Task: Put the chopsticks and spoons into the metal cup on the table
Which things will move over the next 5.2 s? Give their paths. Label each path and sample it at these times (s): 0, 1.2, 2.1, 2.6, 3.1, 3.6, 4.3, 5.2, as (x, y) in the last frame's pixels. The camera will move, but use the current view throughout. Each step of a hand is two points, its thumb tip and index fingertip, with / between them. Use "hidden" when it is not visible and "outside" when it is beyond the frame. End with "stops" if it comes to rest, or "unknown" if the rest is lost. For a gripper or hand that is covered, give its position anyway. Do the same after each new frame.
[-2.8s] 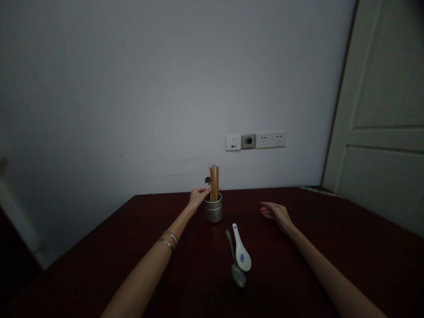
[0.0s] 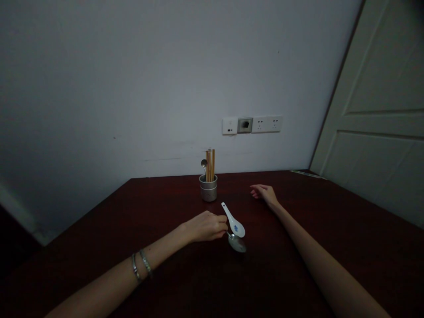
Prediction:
large metal spoon: (231, 238) (219, 178) (212, 176) (217, 177) (217, 179) (199, 161) (202, 171) (202, 174)
left hand: (224, 233)/(226, 233) (221, 177)/(221, 179) (216, 175)/(215, 178) (219, 177)/(217, 179) (219, 177)/(218, 181) (202, 158)/(201, 162) (203, 168)/(202, 169) (204, 173)/(202, 174)
right hand: (254, 187)/(251, 188) (248, 187)/(247, 188) (217, 192)/(219, 190) (215, 195)/(216, 197) (216, 199)/(216, 200) (232, 184)/(231, 187) (235, 191)/(235, 193) (234, 195)/(233, 196)

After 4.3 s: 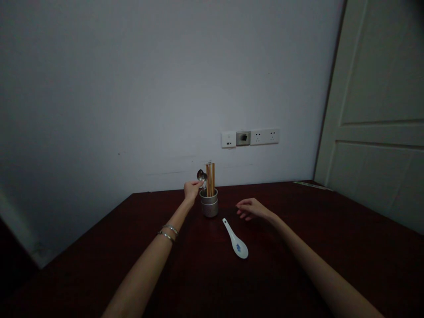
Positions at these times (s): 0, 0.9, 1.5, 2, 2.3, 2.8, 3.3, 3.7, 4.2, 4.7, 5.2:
white ceramic spoon: (236, 241) (236, 241) (236, 241) (236, 241) (236, 241) (236, 241) (236, 241) (236, 242) (236, 242) (234, 206) (231, 199)
left hand: (204, 182)/(202, 183) (205, 187)/(203, 188) (205, 188)/(203, 188) (205, 190)/(204, 190) (205, 190)/(204, 190) (191, 186)/(191, 186) (181, 190)/(183, 189) (180, 190)/(184, 190) (179, 190)/(184, 192) (186, 182)/(189, 187) (230, 216)/(227, 223)
right hand: (236, 205)/(237, 207) (236, 211)/(235, 212) (235, 211)/(234, 212) (235, 212)/(235, 213) (235, 212)/(234, 213) (226, 214)/(226, 210) (222, 223)/(219, 218) (223, 220)/(225, 218) (225, 222)/(225, 218) (238, 188)/(239, 186) (240, 180)/(241, 178)

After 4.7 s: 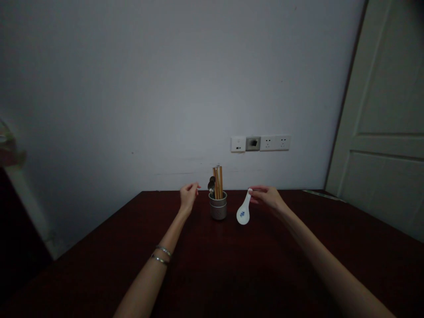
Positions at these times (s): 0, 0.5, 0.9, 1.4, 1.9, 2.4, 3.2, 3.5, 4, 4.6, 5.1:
white ceramic spoon: (244, 209) (243, 202) (232, 192) (225, 205) (215, 186) (212, 186) (213, 194) stops
left hand: (198, 183)/(200, 189) (242, 219)/(237, 226) (221, 193)/(222, 200) (220, 190)/(222, 192) (211, 174)/(212, 175) (209, 174)/(208, 176) (212, 187)/(209, 190) (212, 192)/(211, 194) (213, 193)/(211, 197) (211, 194)/(212, 194) (208, 195)/(210, 193)
right hand: (248, 192)/(249, 190) (252, 185)/(252, 183) (249, 195)/(251, 191) (226, 224)/(227, 221) (240, 196)/(236, 198) (246, 195)/(243, 197) (243, 200)/(241, 202) (242, 202)/(241, 204) (242, 204)/(240, 206) (241, 206)/(239, 208) (236, 191)/(235, 190)

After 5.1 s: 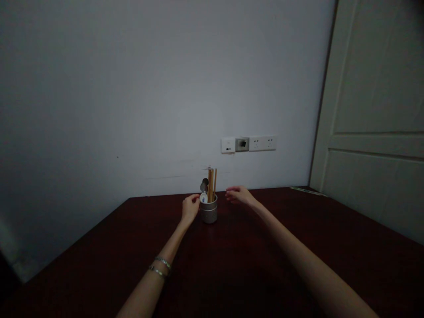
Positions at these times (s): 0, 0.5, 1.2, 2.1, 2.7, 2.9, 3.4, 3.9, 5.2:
left hand: (199, 199)/(201, 196) (201, 199)/(202, 197) (202, 198)/(202, 197) (198, 198)/(200, 196) (185, 212)/(182, 208) (186, 215)/(184, 211) (188, 218)/(187, 215) (189, 219)/(188, 216) (205, 210)/(199, 195)
right hand: (226, 192)/(226, 192) (209, 189)/(207, 187) (211, 189)/(209, 188) (213, 193)/(212, 194) (247, 215)/(245, 210) (250, 219)/(249, 214) (253, 222)/(251, 217) stops

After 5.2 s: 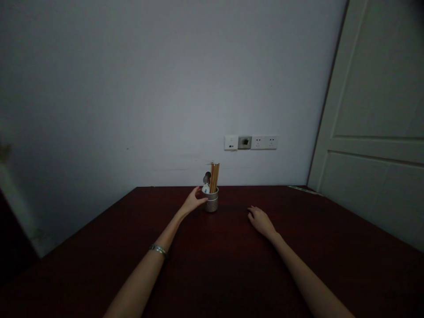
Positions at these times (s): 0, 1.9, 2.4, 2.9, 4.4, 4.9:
large metal spoon: (206, 182) (137, 191) (133, 194) stops
white ceramic spoon: (206, 190) (137, 199) (135, 203) stops
small long-handled metal spoon: (208, 177) (137, 185) stops
metal cup: (211, 201) (143, 209) (142, 213) stops
bunch of wooden chopsticks: (214, 178) (145, 184) (144, 187) stops
left hand: (207, 199)/(202, 187) (148, 204)/(141, 197) (146, 209)/(140, 202) (146, 209)/(140, 200) (119, 188)/(124, 188) (127, 180)/(132, 182)
right hand: (250, 214)/(248, 209) (250, 216)/(250, 211) (251, 216)/(249, 212) (252, 217)/(251, 213) (207, 192)/(207, 187) (161, 173)/(165, 169)

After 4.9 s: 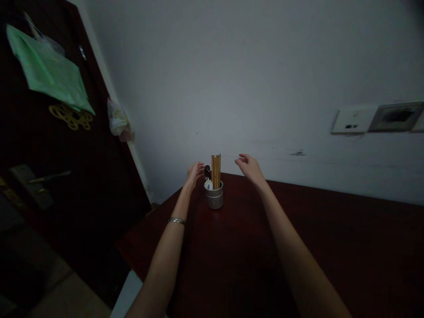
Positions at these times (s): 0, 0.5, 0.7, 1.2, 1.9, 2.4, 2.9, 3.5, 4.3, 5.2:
small long-handled metal spoon: (208, 170) (208, 170) (208, 170) (209, 171) (209, 170) (203, 162) (201, 156) (214, 170) (220, 161) (234, 190)
left hand: (200, 162)/(204, 165) (204, 165)/(206, 167) (206, 167)/(206, 168) (207, 168)/(208, 170) (203, 160)/(206, 160) (196, 152)/(198, 151) (188, 143)/(191, 141) (206, 150)/(208, 152) (203, 149)/(204, 149) unknown
right hand: (236, 160)/(238, 155) (223, 175)/(223, 175) (219, 179)/(221, 178) (217, 185)/(215, 183) (217, 185)/(215, 183) (217, 184)/(215, 181) (217, 184)/(214, 182) (222, 174)/(222, 172) (222, 169)/(222, 171) (233, 191)/(234, 194)

